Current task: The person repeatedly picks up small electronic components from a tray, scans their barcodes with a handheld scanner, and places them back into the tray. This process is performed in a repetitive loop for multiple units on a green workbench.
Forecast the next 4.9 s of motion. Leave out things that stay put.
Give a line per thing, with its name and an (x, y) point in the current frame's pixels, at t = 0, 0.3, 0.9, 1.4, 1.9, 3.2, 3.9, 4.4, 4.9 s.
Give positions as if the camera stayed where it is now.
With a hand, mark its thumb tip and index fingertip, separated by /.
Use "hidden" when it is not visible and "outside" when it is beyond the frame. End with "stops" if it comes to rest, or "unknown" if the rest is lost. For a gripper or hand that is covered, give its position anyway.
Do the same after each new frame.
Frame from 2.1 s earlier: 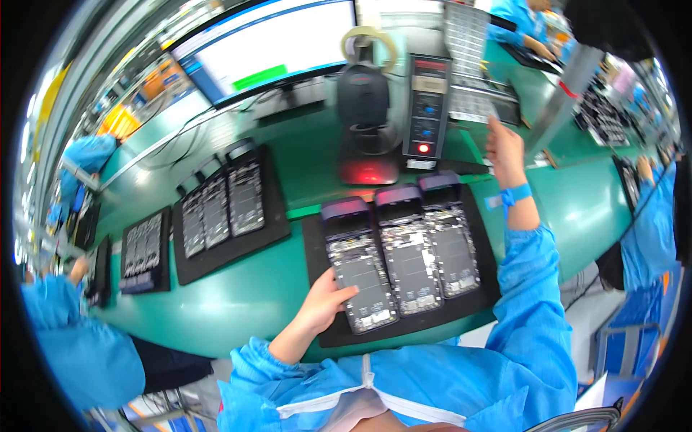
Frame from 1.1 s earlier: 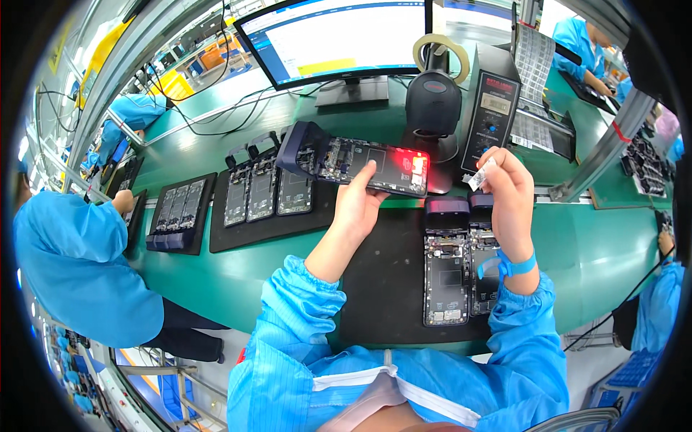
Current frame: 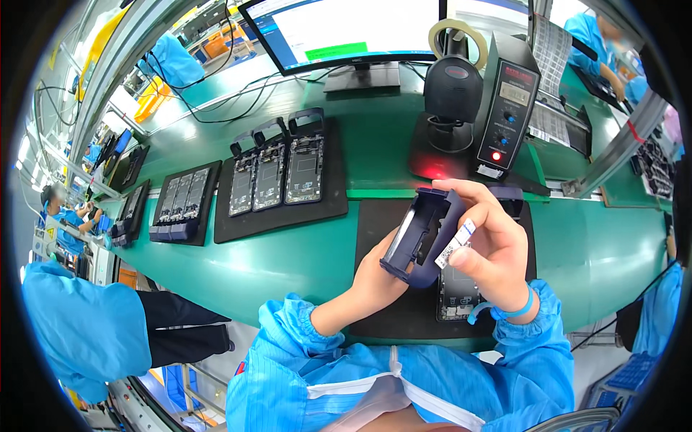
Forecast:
open dark purple handheld terminal: (422, 238) (427, 244) (385, 261) stops
open dark purple handheld terminal: (457, 283) (457, 283) (457, 283) (457, 283) (421, 220) (444, 224) (445, 263) (444, 269) (444, 269)
open dark purple handheld terminal: (504, 248) (504, 248) (504, 248) (504, 248) (504, 248) hidden (505, 241) (440, 242) (365, 237)
small white barcode label: (455, 243) (450, 248) (383, 190) stops
small white barcode label: hidden hidden hidden (539, 133) (476, 144) (472, 224) (451, 192) (446, 194) (441, 195)
left hand: (418, 258)/(420, 222) (417, 260)/(412, 223) (379, 278)/(349, 231) (455, 266)/(433, 226) (428, 243)/(430, 220) (442, 253)/(444, 237) (435, 280)/(415, 224) (456, 270)/(465, 256) (381, 257)/(385, 241)
right hand: (444, 261)/(459, 237) (453, 243)/(483, 215) (553, 142)/(547, 146) (552, 135)/(545, 140) (495, 140)/(486, 149) (459, 235)/(478, 212) (488, 275)/(519, 234) (476, 258)/(511, 199) (550, 141)/(545, 156)

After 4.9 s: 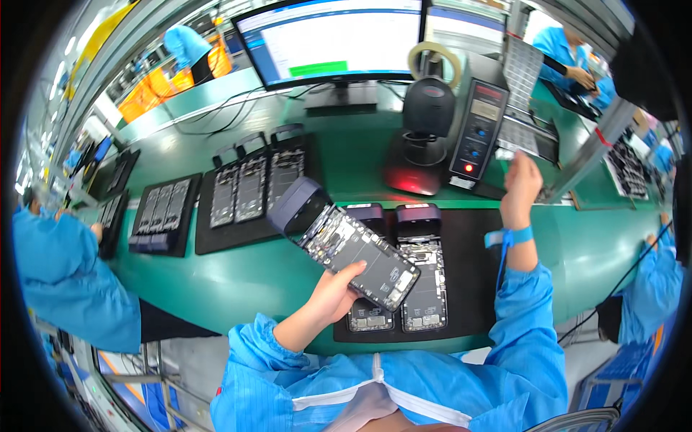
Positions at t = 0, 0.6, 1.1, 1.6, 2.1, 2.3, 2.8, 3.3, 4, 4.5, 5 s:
open dark purple handheld terminal: (369, 281) (369, 281) (369, 281) (369, 281) (369, 281) (369, 281) (369, 281) (369, 281) (369, 281) (369, 281) (384, 269)
open dark purple handheld terminal: (346, 245) (353, 152) (421, 235) (440, 254) (433, 244) (499, 264) (489, 277) (485, 277) (482, 275) (470, 272) (472, 276)
small white barcode label: (360, 205) (360, 205) (360, 205) (360, 205) (360, 205) (360, 205) (360, 205) (360, 205) (360, 205) (360, 205) (385, 213)
small white barcode label: (416, 205) (416, 205) (416, 205) (416, 205) (416, 205) (416, 205) (416, 205) (416, 205) (416, 205) (416, 205) (433, 215)
small white barcode label: (505, 154) (498, 180) (489, 246) (478, 270) (420, 183) (512, 199) (496, 219) (488, 219) (487, 216) (467, 212) (480, 219)
left hand: (361, 264)/(364, 250) (373, 153)/(381, 151) (431, 252)/(429, 211) (431, 262)/(432, 210) (434, 293)/(429, 250) (359, 295)/(342, 257) (352, 306)/(342, 275) (351, 308)/(342, 275) (351, 303)/(348, 275) (350, 313)/(348, 281) (351, 310)/(361, 276)
right hand: (519, 150)/(514, 165) (508, 153)/(501, 178) (469, 273)/(484, 220) (448, 291)/(482, 253) (459, 279)/(465, 243) (507, 284)/(517, 264) (501, 290)/(505, 275) (499, 288)/(506, 270) (497, 285)/(508, 263) (486, 283)/(499, 260) (485, 297)/(507, 279)

